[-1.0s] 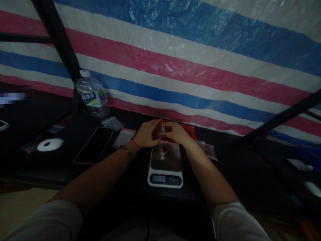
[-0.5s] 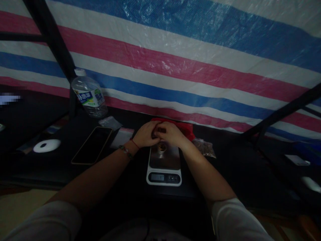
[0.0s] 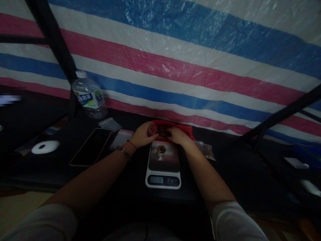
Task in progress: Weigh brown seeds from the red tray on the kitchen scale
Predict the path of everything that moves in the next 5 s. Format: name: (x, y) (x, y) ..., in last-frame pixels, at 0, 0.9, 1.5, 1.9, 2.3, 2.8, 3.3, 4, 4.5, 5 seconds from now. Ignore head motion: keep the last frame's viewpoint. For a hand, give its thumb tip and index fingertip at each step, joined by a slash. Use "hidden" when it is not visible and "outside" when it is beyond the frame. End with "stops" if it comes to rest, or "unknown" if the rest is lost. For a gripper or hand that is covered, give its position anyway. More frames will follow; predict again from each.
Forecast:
small clear jar of seeds: (161, 151) (161, 151) (161, 151) (161, 151) (161, 151) (161, 151) (161, 151) (160, 148) (175, 131) (175, 132)
right hand: (168, 137)/(166, 134) (169, 134)/(167, 133) (163, 152)/(159, 151) (163, 150)/(159, 149) (166, 142)/(161, 144) (162, 167)/(159, 166) (167, 155)/(167, 154) (162, 154)/(159, 143) (172, 133)/(174, 126) (173, 132)/(173, 123)

